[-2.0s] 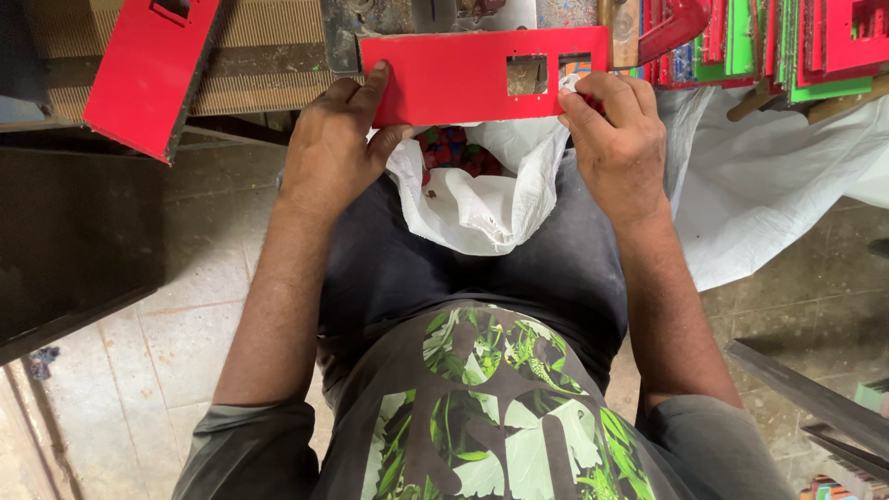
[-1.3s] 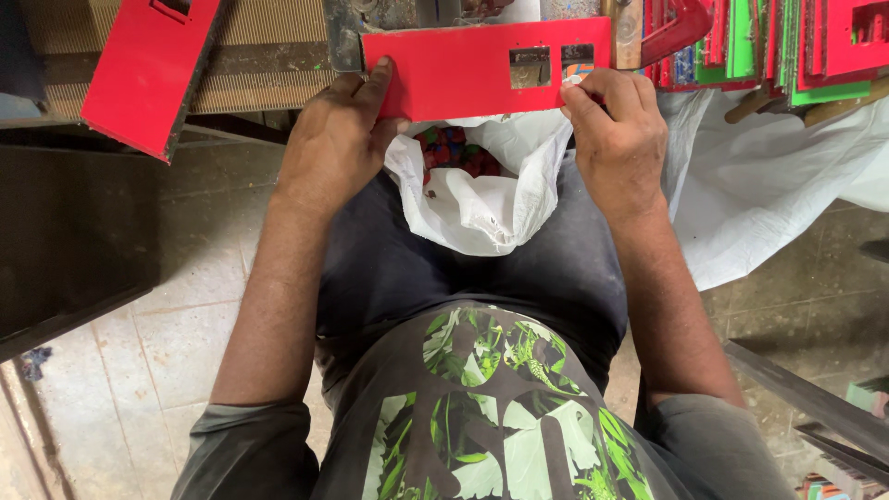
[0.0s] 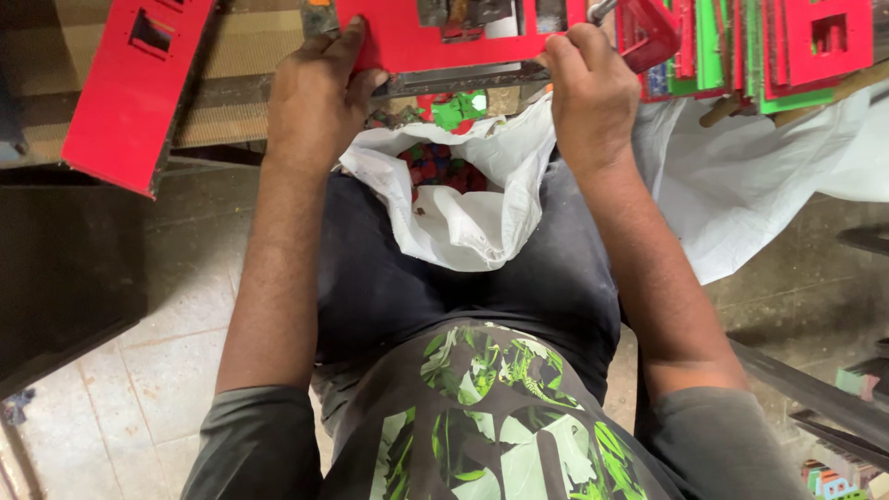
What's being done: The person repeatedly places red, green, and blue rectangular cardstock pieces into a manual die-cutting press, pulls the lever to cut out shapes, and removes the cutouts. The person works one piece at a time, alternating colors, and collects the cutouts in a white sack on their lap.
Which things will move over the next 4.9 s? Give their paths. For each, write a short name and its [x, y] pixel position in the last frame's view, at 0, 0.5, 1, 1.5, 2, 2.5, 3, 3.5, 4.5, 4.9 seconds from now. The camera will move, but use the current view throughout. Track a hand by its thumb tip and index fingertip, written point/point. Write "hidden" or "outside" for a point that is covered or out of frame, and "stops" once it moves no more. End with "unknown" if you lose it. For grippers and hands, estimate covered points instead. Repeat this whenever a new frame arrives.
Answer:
red card with square windows: [461, 28] [473, 21] [470, 21] [468, 20] [455, 40] [467, 53] outside [888, 89] [858, 94] [858, 94]
red card with square windows: [135, 82] [135, 82] [135, 82] [135, 82] [135, 82] [135, 82] [153, 69] [119, 88] [466, 128] [472, 102]
left hand: [382, 77]/[357, 16] [383, 76]/[356, 15] [382, 73]/[352, 14] [382, 72]/[355, 12] [377, 75]/[361, 22] [393, 86]/[375, 27] [160, 195]/[85, 169] [119, 207]/[52, 185] [376, 183]/[337, 130] [373, 148]/[335, 103]
right hand: [543, 59]/[553, 44] [542, 57]/[556, 42] [543, 62]/[557, 43] [503, 123]/[508, 113] [550, 64]/[539, 40] [561, 77]/[541, 60] [814, 206]/[854, 172] unknown

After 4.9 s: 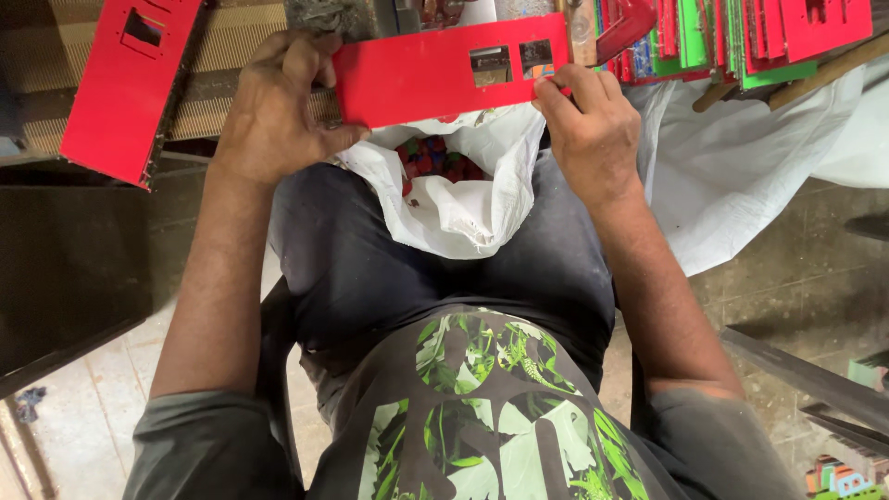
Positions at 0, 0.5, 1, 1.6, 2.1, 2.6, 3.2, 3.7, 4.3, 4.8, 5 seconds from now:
red card with square windows: [453, 71] [450, 62] [452, 29] [468, 13] [432, 5] [428, 2] [446, 11] [469, 20] outside [836, 23] [836, 23]
red card with square windows: [131, 75] [131, 75] [131, 75] [131, 75] [131, 75] [131, 75] [131, 75] [173, 62] [117, 85] [417, 118] [440, 93]
left hand: [358, 124]/[317, 77] [359, 123]/[323, 53] [351, 80]/[336, 32] [376, 56]/[358, 41] [373, 54]/[353, 42] [372, 57]/[350, 49] [367, 63]/[351, 46] [190, 127]/[102, 73] [129, 200]/[56, 175] [323, 200]/[284, 144] [351, 153]/[321, 102]
right hand: [537, 98]/[541, 80] [536, 94]/[539, 76] [545, 57]/[543, 46] [539, 39]/[546, 31] [535, 38]/[540, 24] [500, 127]/[505, 104] [521, 48]/[500, 26] [539, 51]/[523, 34] [819, 108]/[857, 73] [590, 133]/[595, 102] [526, 124]/[527, 88]

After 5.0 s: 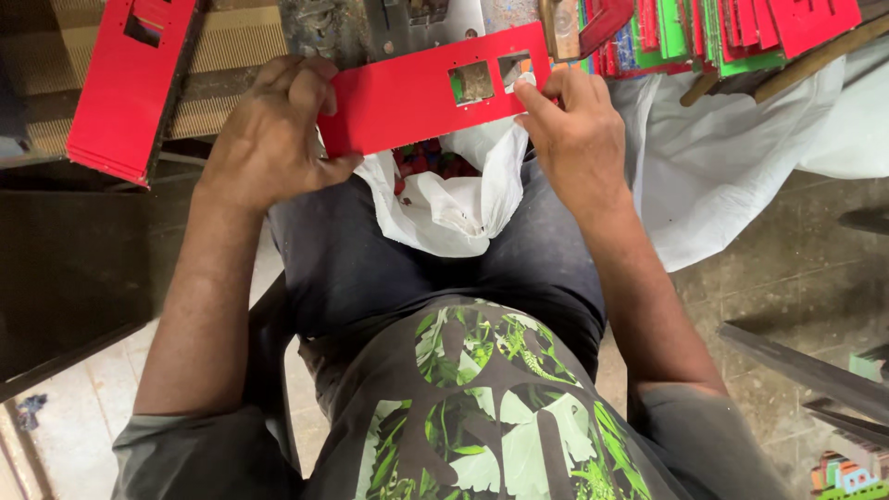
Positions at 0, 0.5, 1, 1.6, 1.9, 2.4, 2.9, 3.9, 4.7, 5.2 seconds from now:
red card with square windows: [435, 92] [438, 71] [434, 67] [436, 63] [435, 50] [434, 19] [425, 23] [426, 23] [425, 25] [564, 130]
left hand: [349, 150]/[320, 100] [352, 130]/[320, 68] [360, 129]/[332, 76] [358, 120]/[338, 70] [355, 104]/[335, 63] [340, 65]/[325, 26] [339, 62]/[322, 24] [344, 60]/[321, 21] [342, 60]/[322, 24] [180, 159]/[102, 116]
right hand: [518, 120]/[518, 85] [522, 103]/[524, 74] [519, 100]/[526, 76] [521, 94]/[522, 79] [525, 76]/[520, 64] [519, 42]/[526, 35] [516, 41]/[523, 34] [510, 46]/[511, 12] [517, 45]/[520, 28] [644, 194]/[655, 166]

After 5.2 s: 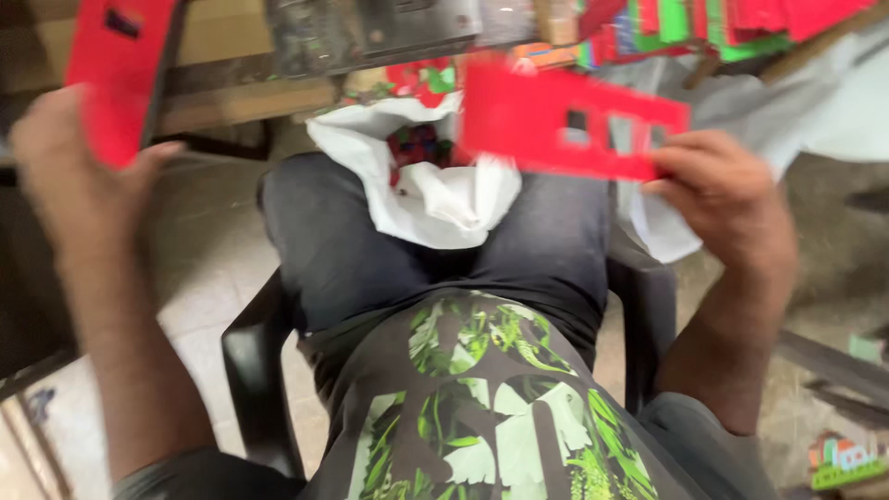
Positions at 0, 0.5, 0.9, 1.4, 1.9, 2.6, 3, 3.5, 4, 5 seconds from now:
red card with square windows: [572, 122] [830, 14] [820, 17] stops
red card with square windows: [122, 58] [130, 58] [341, 121] [447, 81] [450, 62] [444, 53] [464, 13] [461, 11] [461, 17] [463, 19]
left hand: [186, 152]/[109, 109] [135, 172]/[74, 156] [258, 223]/[211, 151] [361, 139]/[347, 67] [362, 127]/[349, 59] [367, 111]/[360, 83] [356, 54]/[352, 32] [358, 47]/[349, 26] [363, 45]/[351, 21] [366, 48]/[352, 22]
right hand: [652, 189]/[664, 160] [803, 41]/[833, 22] [558, 163]/[570, 118] [539, 109]/[541, 87] [538, 93]/[541, 76] [538, 81]/[528, 62] [540, 37]/[529, 18] [517, 48]/[518, 25] [530, 34]/[514, 9] [533, 21]/[500, 4]

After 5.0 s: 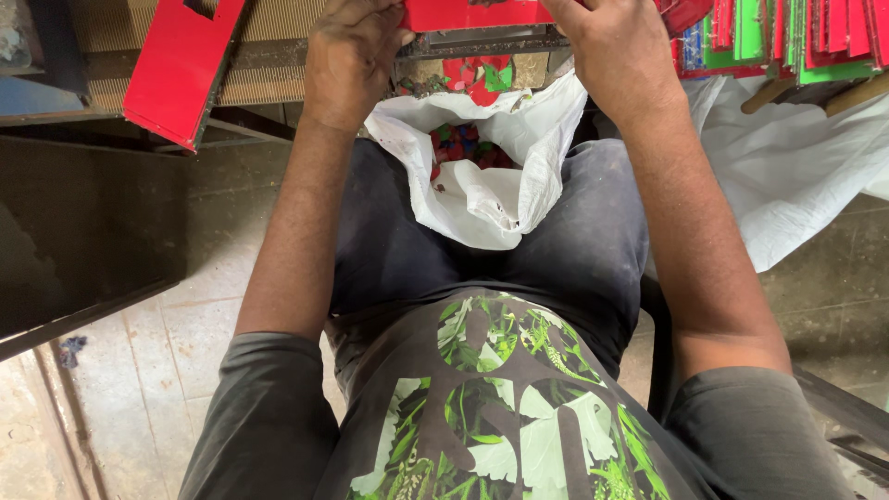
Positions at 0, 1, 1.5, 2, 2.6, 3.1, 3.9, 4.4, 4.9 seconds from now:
red card with square windows: [511, 7] [519, 20] outside outside outside stops
red card with square windows: [185, 47] [185, 47] [190, 29] [208, 23] [513, 74] [515, 44] [507, 29] outside [493, 0]
left hand: [410, 32]/[398, 4] [419, 63]/[422, 48] [193, 122]/[114, 80] [200, 131]/[139, 104] [409, 128]/[401, 46] [422, 106]/[419, 27] [393, 85]/[387, 62] [388, 34]/[385, 19] [389, 28]/[384, 14]
right hand: [583, 12]/outside [599, 54]/[572, 38] [888, 161]/outside outside [573, 112]/[577, 81] [578, 85]/[586, 58] [587, 65]/[587, 45] [592, 25]/[589, 3] [578, 27]/[587, 7]

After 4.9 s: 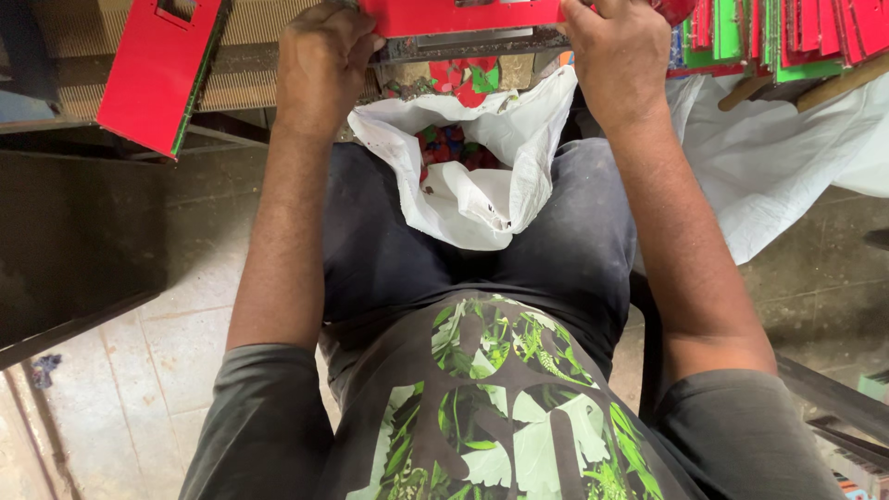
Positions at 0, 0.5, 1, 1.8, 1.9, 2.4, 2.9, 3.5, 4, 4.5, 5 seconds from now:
red card with square windows: [479, 10] [480, 10] [478, 11] [478, 11] [479, 10] [588, 155] [716, 103] outside stops
red card with square windows: [163, 53] [163, 53] [163, 53] [163, 53] [163, 53] [163, 53] [178, 31] [443, 104] [493, 65] [480, 55] [481, 52]
left hand: [374, 35]/[370, 21] [376, 37]/[369, 18] [384, 39]/[371, 14] [384, 34]/[368, 12] [383, 36]/[368, 12] [356, 111]/[328, 88] [184, 143]/[138, 114] [362, 180]/[344, 111] [416, 119]/[406, 52] [379, 112]/[376, 77] [387, 104]/[380, 76]
right hand: [564, 34]/[572, 14] [563, 34]/[570, 12] [576, 29]/[569, 10] [564, 33]/[565, 5] [566, 31]/[564, 4] [671, 191]/[677, 161] outside [539, 162]/[545, 117] [559, 102]/[564, 73] [556, 97]/[560, 65] [558, 90]/[559, 58]

